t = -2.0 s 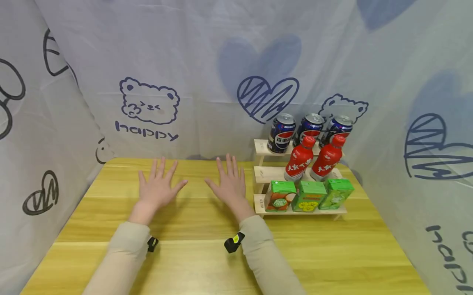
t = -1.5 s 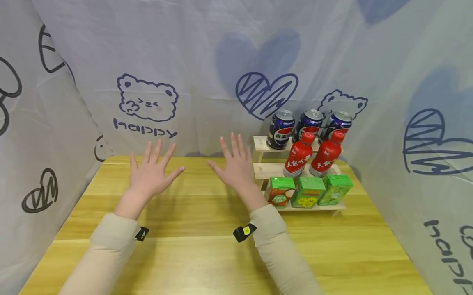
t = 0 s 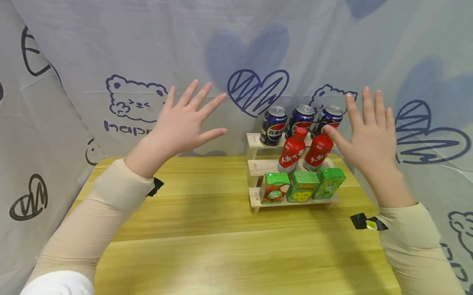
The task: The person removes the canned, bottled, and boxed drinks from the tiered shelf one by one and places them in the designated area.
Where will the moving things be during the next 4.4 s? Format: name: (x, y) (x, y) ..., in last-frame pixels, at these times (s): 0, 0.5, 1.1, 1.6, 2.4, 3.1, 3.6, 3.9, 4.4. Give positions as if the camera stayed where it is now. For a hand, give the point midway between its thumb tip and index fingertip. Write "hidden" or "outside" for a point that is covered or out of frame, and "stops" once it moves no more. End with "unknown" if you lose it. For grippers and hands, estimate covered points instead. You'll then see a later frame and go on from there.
blue Pepsi can: (273, 126) (273, 126) (273, 126) (273, 126) (274, 125) (273, 126) (267, 128) (263, 127) (250, 119)
right hand: (331, 112) (355, 134) (357, 166) (344, 191) (328, 205) stops

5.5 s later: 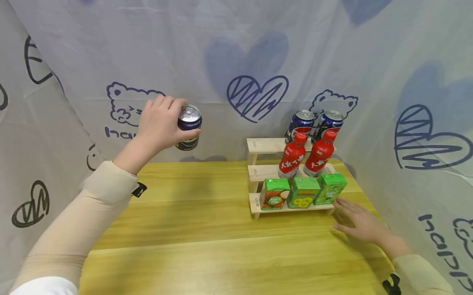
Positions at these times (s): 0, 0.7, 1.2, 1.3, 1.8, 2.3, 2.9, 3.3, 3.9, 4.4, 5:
blue Pepsi can: (188, 128) (167, 147) (155, 157) (155, 159) (150, 167) (146, 170) stops
left hand: (193, 120) (171, 138) (159, 148) (157, 149) (154, 157) (150, 161) (149, 163) (149, 162) (162, 152) (192, 138) (232, 126)

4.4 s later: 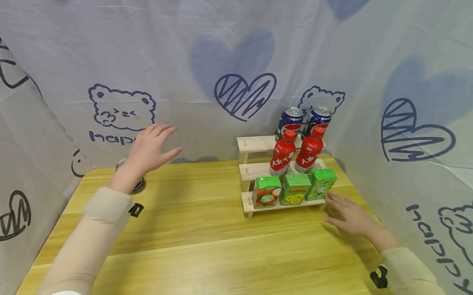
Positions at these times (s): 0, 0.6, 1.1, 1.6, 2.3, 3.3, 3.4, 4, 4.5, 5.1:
blue Pepsi can: (289, 124) (289, 124) (289, 124) (289, 124) (290, 124) (289, 124) (289, 125) (281, 125) (272, 120) (258, 113)
left hand: (181, 139) (221, 125) (250, 117) (273, 111) (283, 117) (288, 119) (287, 119) (280, 118) (273, 113) (259, 107)

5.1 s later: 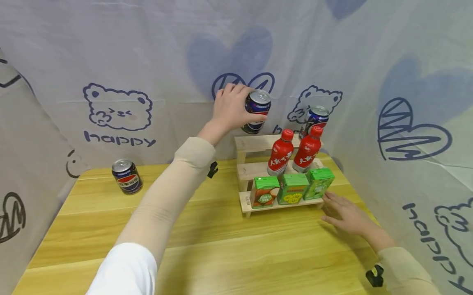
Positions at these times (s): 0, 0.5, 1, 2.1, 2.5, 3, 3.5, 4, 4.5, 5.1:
blue Pepsi can: (256, 112) (242, 111) (219, 120) (183, 156) (177, 166) (170, 173) (164, 176) (160, 175) stops
left hand: (258, 107) (243, 106) (220, 116) (185, 151) (180, 160) (173, 167) (167, 170) (164, 169) (162, 167) (162, 163)

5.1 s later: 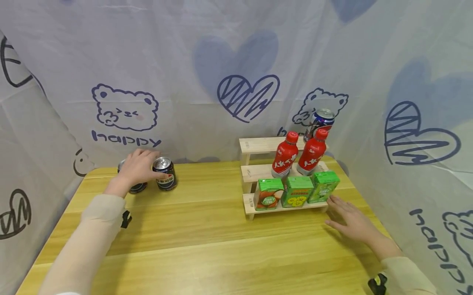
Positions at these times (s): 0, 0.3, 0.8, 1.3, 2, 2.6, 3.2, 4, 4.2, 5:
left hand: (167, 163) (167, 154) (177, 141) (200, 127) (248, 110) (288, 102) (319, 102) (322, 114) (322, 116) (321, 123)

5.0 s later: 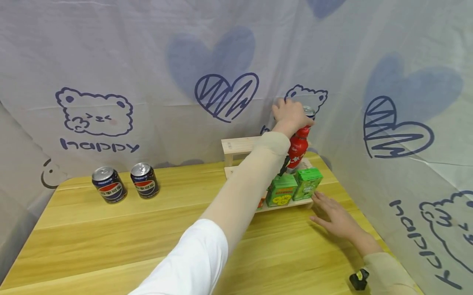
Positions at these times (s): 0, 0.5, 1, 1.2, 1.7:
blue Pepsi can: (305, 120) (304, 119) (304, 109) (300, 108) (284, 102)
left hand: (302, 120) (302, 121) (301, 112) (299, 108) (283, 97)

